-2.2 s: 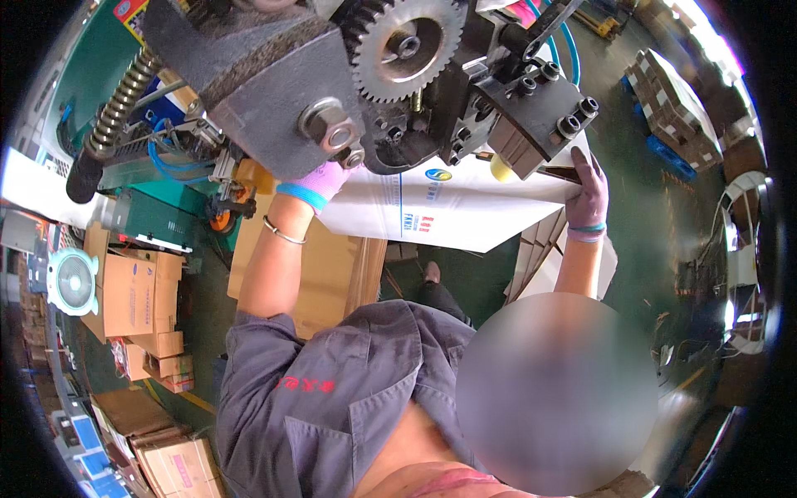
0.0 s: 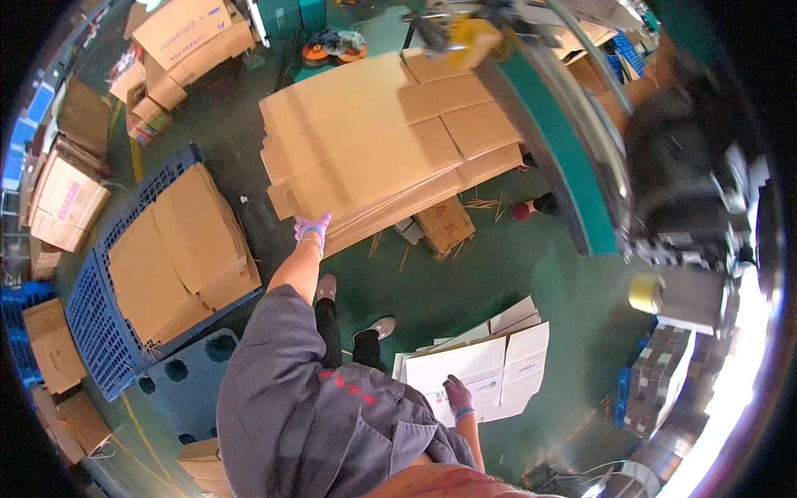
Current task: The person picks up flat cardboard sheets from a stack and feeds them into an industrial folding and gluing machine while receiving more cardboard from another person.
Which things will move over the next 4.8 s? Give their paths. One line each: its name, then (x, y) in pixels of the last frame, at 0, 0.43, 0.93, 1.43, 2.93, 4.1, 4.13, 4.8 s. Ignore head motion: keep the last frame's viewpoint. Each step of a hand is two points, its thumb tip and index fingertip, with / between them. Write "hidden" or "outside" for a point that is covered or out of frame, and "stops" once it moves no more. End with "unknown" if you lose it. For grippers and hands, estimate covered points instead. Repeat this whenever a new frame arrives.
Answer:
white and brown cardboard carton: (380, 137) (310, 103) (361, 167) (532, 276) (538, 259) (562, 282) (565, 289) (591, 402)
left hand: (329, 218)/(300, 219) (316, 223)/(311, 224) (333, 210)/(352, 177) (421, 197)/(446, 158) (498, 121)/(515, 98) (467, 202)/(497, 178) (455, 196)/(481, 168) (539, 335)/(548, 317)
right hand: (443, 385)/(442, 380) (402, 312)/(414, 294) (471, 315)/(478, 290) (481, 323)/(489, 301) (638, 322)/(636, 303) (627, 377)/(633, 363) (627, 385)/(631, 370) (515, 439)/(518, 431)

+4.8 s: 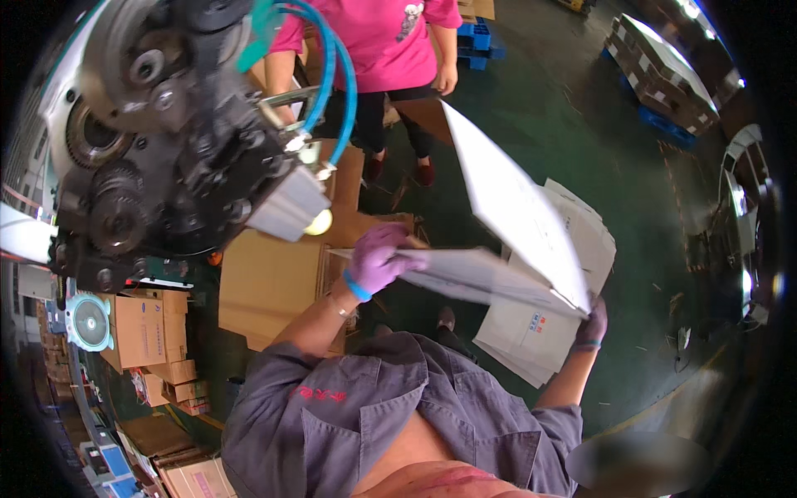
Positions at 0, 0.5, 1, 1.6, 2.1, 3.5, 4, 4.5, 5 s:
white and brown cardboard carton: (492, 268) (504, 290) (447, 267) (456, 232) (365, 278) (449, 235) (416, 230) (413, 228) (434, 215)
left hand: (422, 264)/(411, 247) (528, 350)/(528, 342) (522, 229)/(516, 184) (353, 282)/(355, 269) (296, 346)/(300, 327) (256, 223)/(239, 198) (262, 212)/(253, 188) (262, 216)/(257, 195) (289, 247)/(273, 228)
right hand: (595, 300)/(591, 290) (596, 219)/(592, 209) (558, 168)/(557, 154) (604, 199)/(610, 179) (329, 308)/(342, 312) (472, 129)/(463, 115) (491, 128)/(476, 116) (464, 182)/(452, 163) (537, 171)/(535, 147)

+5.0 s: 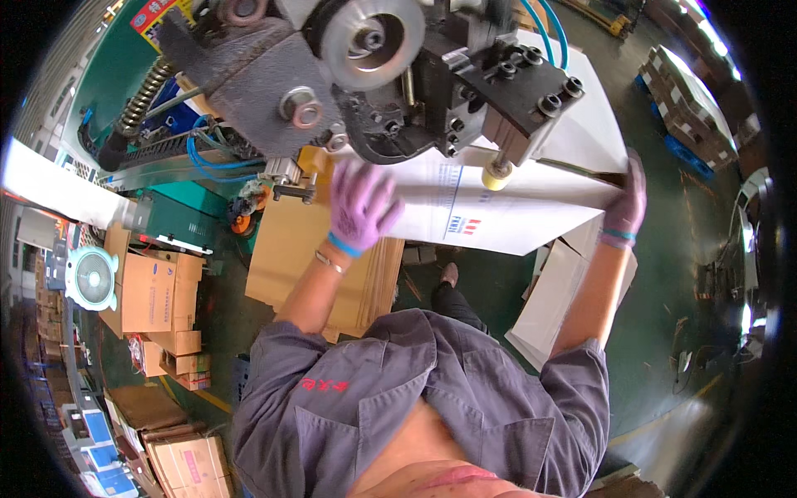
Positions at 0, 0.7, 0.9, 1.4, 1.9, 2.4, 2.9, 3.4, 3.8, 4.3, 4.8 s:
white and brown cardboard carton: (486, 205) (502, 242) (577, 272) (574, 291) (587, 268) stops
white and brown cardboard carton: (305, 249) (305, 249) (305, 249) (305, 249) (330, 237) (325, 255) (366, 258) (443, 220) (502, 223) (471, 220) (451, 206)
left hand: (400, 202)/(389, 177) (465, 253)/(441, 232) (537, 292)/(530, 265) (371, 316)/(350, 328) (363, 319)/(362, 325) (365, 358)/(356, 343) (337, 253)/(328, 241) (415, 214)/(394, 165) (385, 172)/(377, 145) (375, 164)/(369, 141) (383, 147)/(386, 122)
right hand: (628, 169)/(625, 150) (653, 274)/(654, 270) (663, 299)/(672, 303) (543, 341)/(541, 335) (501, 314)/(503, 305) (417, 270)/(409, 258) (467, 295)/(461, 274) (560, 221)/(552, 212) (572, 108)/(561, 94) (597, 133)/(579, 118) (610, 145)/(594, 130)

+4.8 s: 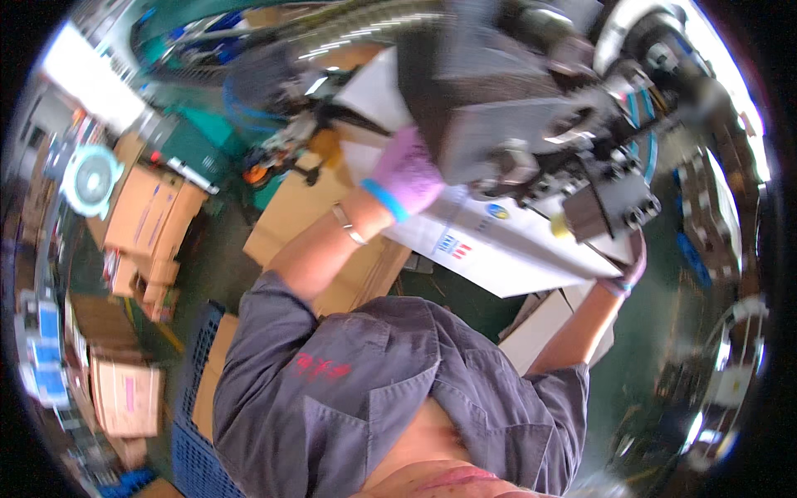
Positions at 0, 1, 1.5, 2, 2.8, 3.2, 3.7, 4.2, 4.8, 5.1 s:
white and brown cardboard carton: (479, 237) (483, 238) (481, 234) (473, 230) (530, 277) (546, 350) (546, 346) (582, 247) (486, 285) (418, 278)
left hand: (455, 167)/(466, 144) (441, 173)/(436, 130) (428, 170)/(419, 132) (438, 173)/(423, 134) (462, 238)/(457, 230) (588, 363)/(593, 348) (582, 372)/(584, 365) (649, 215)/(628, 198) (432, 302)/(428, 280) (423, 351)/(447, 340)
right hand: (639, 236)/(630, 217) (648, 240)/(635, 224) (612, 251)/(619, 227) (612, 240)/(613, 222) (633, 325)/(632, 313) (597, 363)/(598, 355) (617, 280)/(615, 277) (605, 305)/(618, 287) (617, 305)/(604, 299) (454, 309)/(449, 318)

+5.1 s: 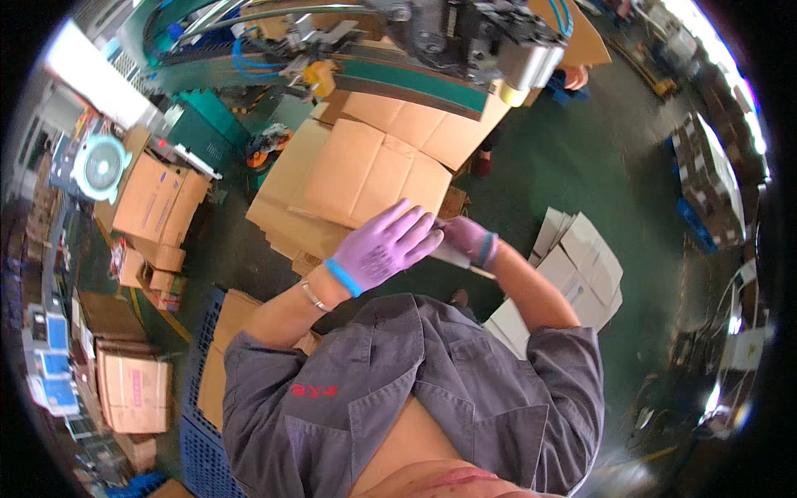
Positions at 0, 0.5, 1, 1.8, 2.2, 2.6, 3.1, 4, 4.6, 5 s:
white and brown cardboard carton: (405, 212) (450, 168) (537, 154) (469, 151) (463, 143) (464, 141) (505, 146) (577, 278) (536, 281) (569, 285)
white and brown cardboard carton: (293, 187) (293, 187) (293, 187) (293, 187) (293, 187) (293, 187) (293, 187) (293, 187) (293, 187) (283, 169)
left hand: (406, 246)/(427, 229) (419, 161)/(426, 120) (410, 113)/(403, 89) (383, 104)/(380, 84) (388, 96)/(393, 76) (387, 91)/(389, 72) (399, 159)/(402, 135) (513, 289)/(519, 268) (340, 259)/(326, 275) (338, 256)/(340, 258)
right hand: (437, 221)/(435, 235) (541, 212)/(543, 192) (606, 113)/(586, 106) (595, 120)/(584, 108) (583, 139)/(586, 119) (583, 137)/(585, 130) (638, 181)/(633, 169) (626, 314)/(637, 317) (510, 300)/(512, 295) (444, 267)/(443, 248)

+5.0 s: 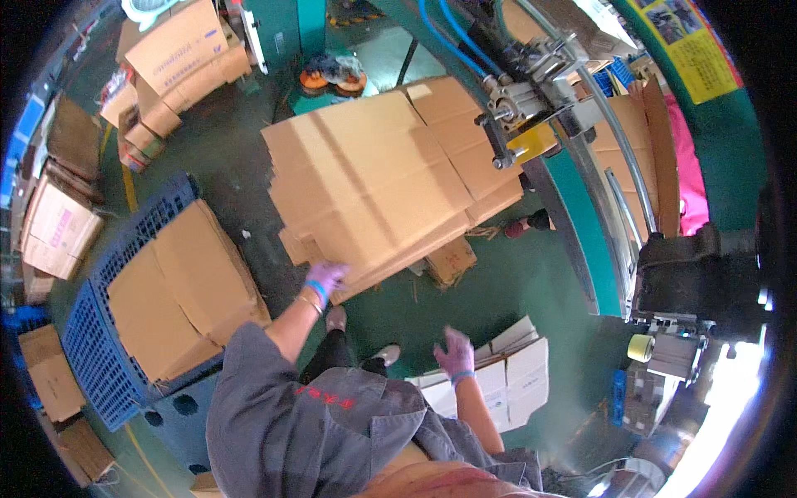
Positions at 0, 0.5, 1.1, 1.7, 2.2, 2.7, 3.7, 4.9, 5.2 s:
white and brown cardboard carton: (386, 181) (470, 272) (621, 364) (639, 356) (587, 334) (554, 294) (584, 325) (575, 435) (598, 447)
left hand: (347, 267)/(345, 267) (430, 293)/(452, 266) (494, 279)/(527, 244) (544, 238)/(559, 205) (582, 236)/(598, 203) (585, 252)/(595, 216) (552, 211)/(562, 181) (569, 429)/(579, 418) (550, 456)/(558, 447)
right hand: (436, 348)/(447, 330) (507, 368)/(515, 340) (531, 364)/(538, 344) (668, 311)/(662, 293) (643, 378)/(645, 361) (641, 364)/(638, 346) (632, 353)/(630, 340) (505, 442)/(503, 435) (598, 396)/(596, 387)

